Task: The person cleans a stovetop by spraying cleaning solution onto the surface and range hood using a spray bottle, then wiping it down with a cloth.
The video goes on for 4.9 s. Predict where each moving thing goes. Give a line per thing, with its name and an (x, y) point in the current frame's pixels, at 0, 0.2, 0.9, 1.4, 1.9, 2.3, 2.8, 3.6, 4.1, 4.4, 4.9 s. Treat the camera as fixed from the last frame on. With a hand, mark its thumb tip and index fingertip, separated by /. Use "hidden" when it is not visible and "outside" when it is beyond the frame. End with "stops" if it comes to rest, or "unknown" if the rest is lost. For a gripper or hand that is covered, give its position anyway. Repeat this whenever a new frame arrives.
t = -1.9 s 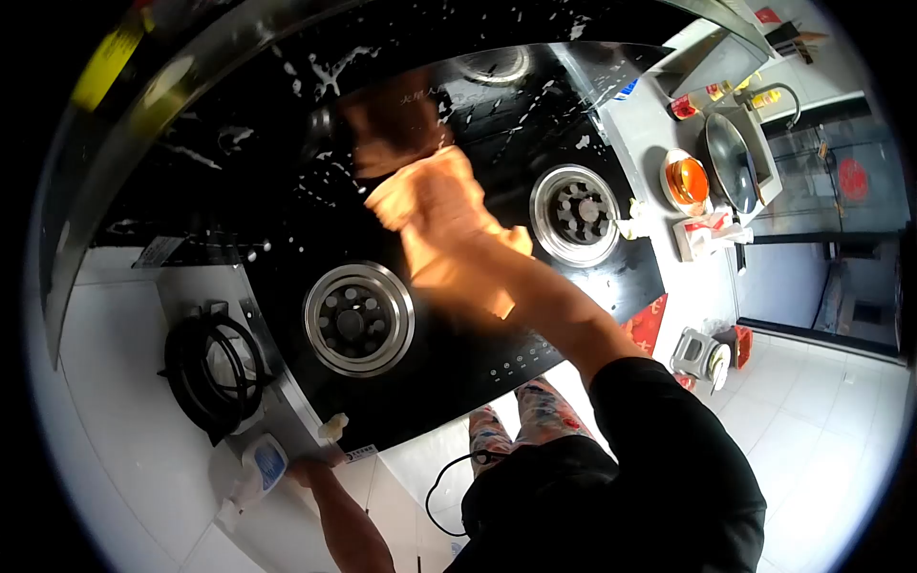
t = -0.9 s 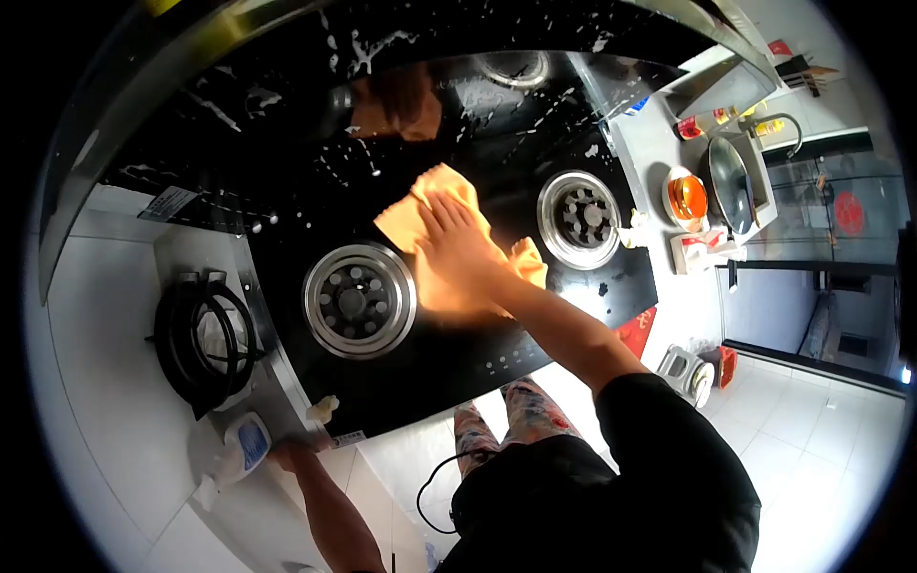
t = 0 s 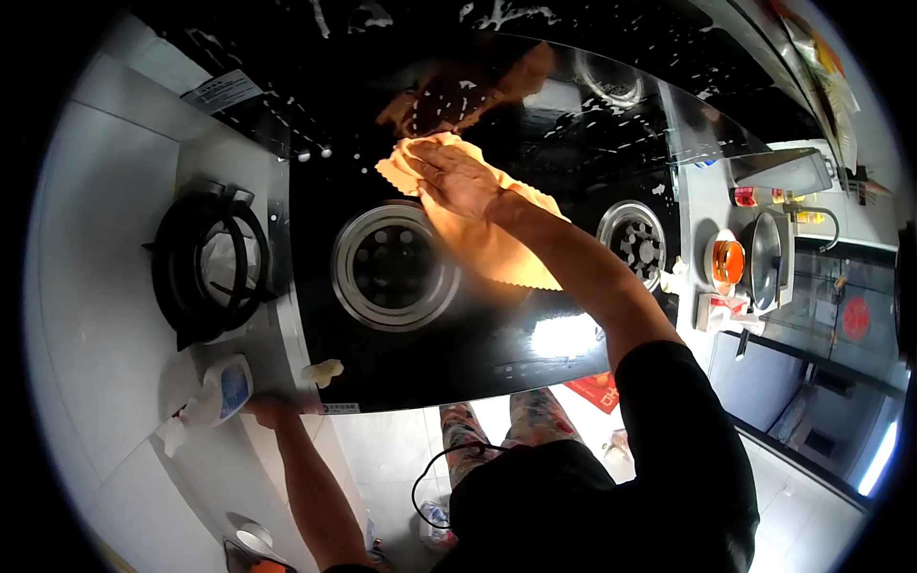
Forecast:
orange cleaning cloth: (480, 218) (560, 213) (571, 208) (531, 208) (457, 214) (389, 202) (340, 168) (423, 195) (410, 195) (464, 195) (490, 210)
right hand: (430, 185)/(418, 161) (528, 183)/(518, 153) (545, 185)/(531, 160) (505, 195)/(483, 174) (417, 189)/(385, 172) (322, 190)/(293, 178) (337, 182)/(316, 169) (395, 195)/(362, 164) (319, 182)/(316, 187) (435, 177)/(402, 156) (455, 198)/(462, 167)

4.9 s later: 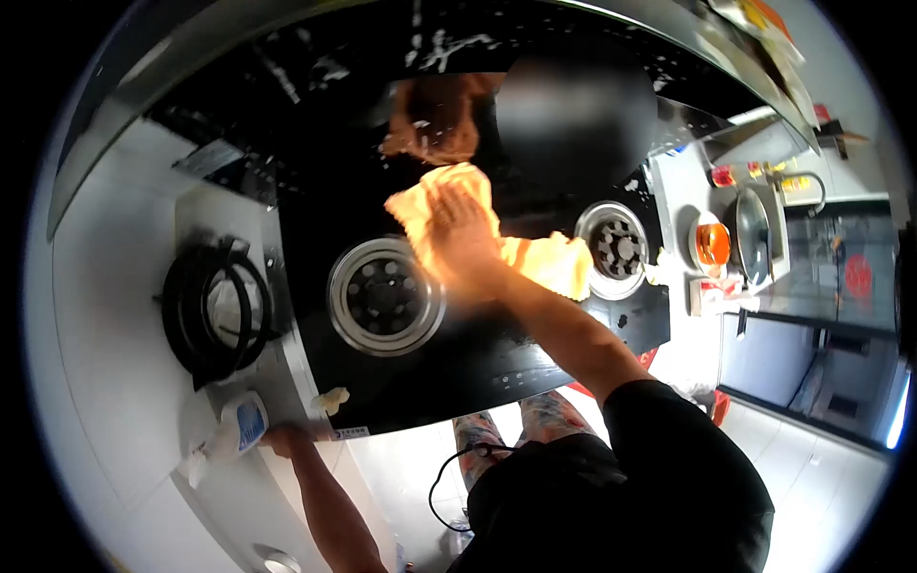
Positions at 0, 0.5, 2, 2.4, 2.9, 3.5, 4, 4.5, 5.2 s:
orange cleaning cloth: (466, 232) (500, 229) (572, 213) (576, 210) (547, 214) (531, 248) (483, 274) (540, 220) (523, 213)
right hand: (431, 226)/(434, 196) (476, 206)/(493, 176) (600, 165)/(627, 161) (609, 174)/(641, 174) (529, 184)/(561, 164) (507, 239)/(535, 207) (451, 283)/(448, 243) (530, 176)/(556, 159) (511, 190)/(533, 175)

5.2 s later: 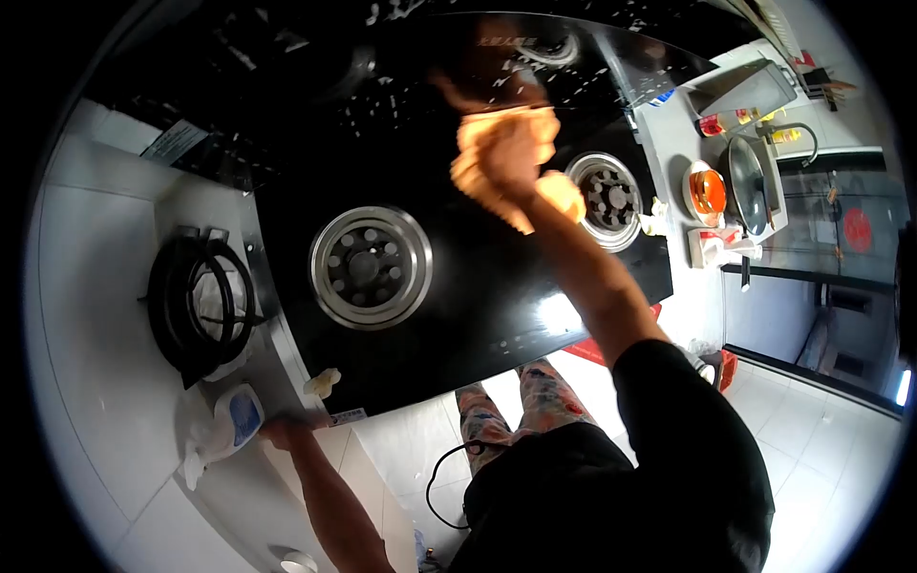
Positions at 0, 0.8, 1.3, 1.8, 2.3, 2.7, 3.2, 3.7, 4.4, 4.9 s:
orange cleaning cloth: (506, 169) (517, 175) (476, 185) (486, 212) (509, 198) (496, 213) (647, 212) (662, 260) (684, 241) (673, 233)
left hand: (257, 417)/(271, 424) (264, 405)/(266, 423) (255, 416)/(268, 421) (257, 415)/(267, 419) (258, 415)/(269, 420) (267, 407)/(270, 423) (259, 412)/(268, 413) (349, 436)/(358, 424) (694, 326)/(708, 313) (697, 297)/(703, 272)
right hand: (490, 147)/(512, 130) (500, 148)/(517, 120) (438, 178)/(454, 140) (459, 220)/(468, 176) (486, 180)/(494, 151) (483, 201)/(473, 175) (718, 206)/(672, 154) (710, 248)/(678, 180) (692, 210)/(675, 178) (679, 204)/(642, 176)

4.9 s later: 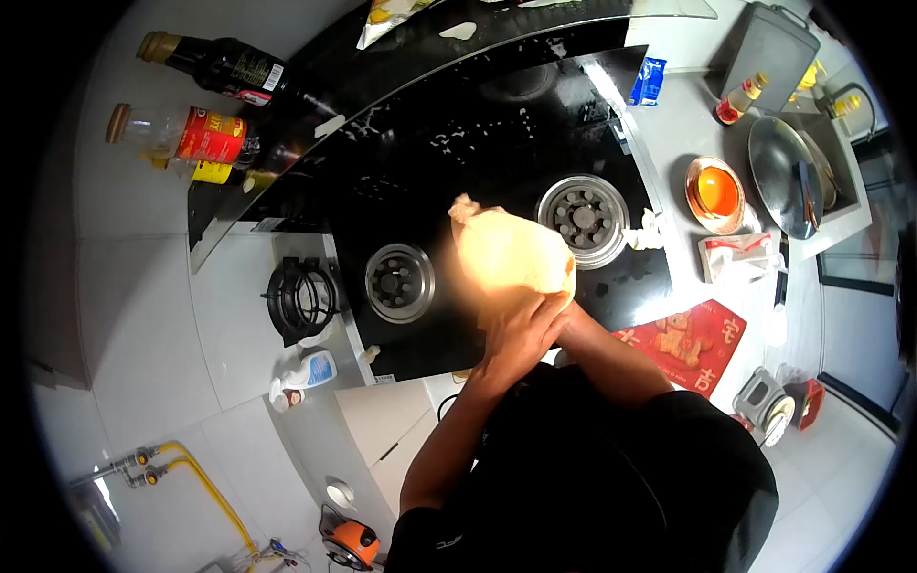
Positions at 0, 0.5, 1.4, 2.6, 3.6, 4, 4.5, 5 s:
orange cleaning cloth: (513, 261) (524, 266) (452, 305) (481, 140) (491, 137) (570, 131) (478, 159) (428, 165)
left hand: (563, 316)/(565, 292) (396, 327)/(394, 313) (443, 370)/(412, 303) (468, 254)/(462, 244) (514, 266)/(507, 249) (540, 267)/(533, 248) (492, 302)/(489, 289) (457, 308)/(456, 296)
right hand: (511, 236)/(489, 218) (518, 223)/(488, 210) (480, 242)/(444, 248) (501, 34)/(498, 26) (506, 43)/(481, 46) (630, 7)/outside (533, 70)/(531, 70) (438, 83)/(421, 69)

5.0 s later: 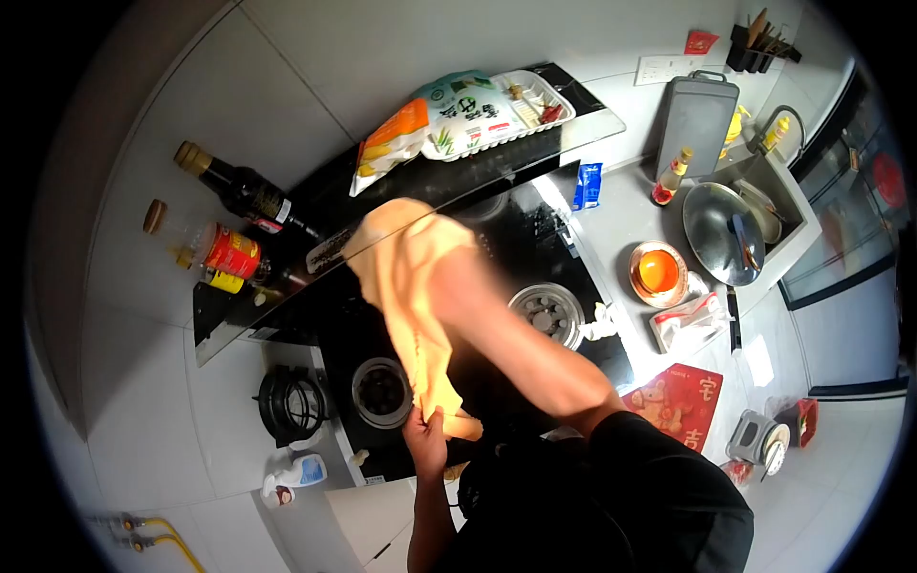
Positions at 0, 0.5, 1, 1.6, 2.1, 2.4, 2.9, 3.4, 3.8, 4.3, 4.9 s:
orange cleaning cloth: (408, 294) (527, 248) (580, 217) (587, 209) (573, 213) (508, 229) (560, 225) (471, 257) (553, 242) (388, 314) (538, 257)
left hand: (439, 408)/(437, 398) (508, 352)/(507, 345) (523, 333)/(522, 318) (534, 323)/(536, 315) (540, 324)/(540, 316) (517, 343)/(516, 330) (515, 350)/(514, 335) (472, 379)/(467, 363) (526, 347)/(524, 346) (425, 410)/(423, 400) (496, 357)/(491, 356)
right hand: (415, 233)/(402, 222) (569, 183)/(544, 167) (643, 149)/(616, 124) (645, 149)/(620, 125) (629, 147)/(611, 130) (548, 184)/(529, 165) (617, 147)/(598, 134) (499, 186)/(484, 179) (594, 128)/(589, 123) (369, 234)/(367, 230) (594, 135)/(576, 127)

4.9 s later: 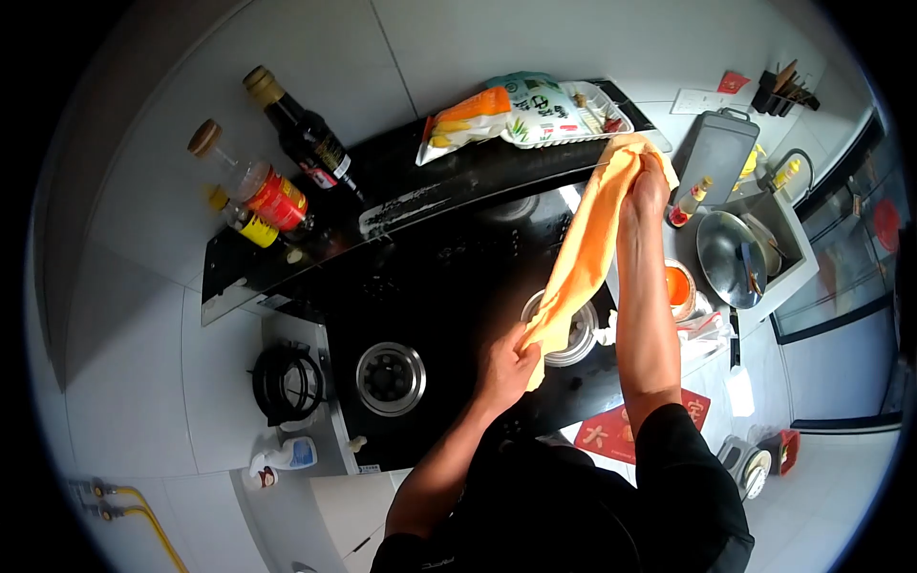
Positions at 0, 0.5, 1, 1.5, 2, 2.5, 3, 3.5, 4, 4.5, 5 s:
orange cleaning cloth: (587, 251) (385, 315) (512, 269) (375, 312) (540, 261) (534, 266) (477, 270) (551, 255) (623, 235) (626, 234) (644, 235)
left hand: (538, 342)/(532, 341) (410, 420)/(409, 411) (454, 385)/(452, 374) (410, 423)/(408, 408) (481, 386)/(480, 380) (501, 368)/(500, 360) (521, 359)/(521, 348) (544, 353)/(545, 341) (572, 324)/(572, 309) (585, 320)/(588, 309) (596, 315)/(599, 301)
right hand: (645, 151)/(630, 141) (391, 226)/(371, 224) (589, 191)/(557, 170) (371, 251)/(360, 244) (514, 235)/(516, 214) (533, 209)/(526, 185) (451, 239)/(441, 220) (535, 207)/(539, 193) (630, 174)/(634, 158) (635, 176)/(636, 167) (661, 162)/(664, 153)

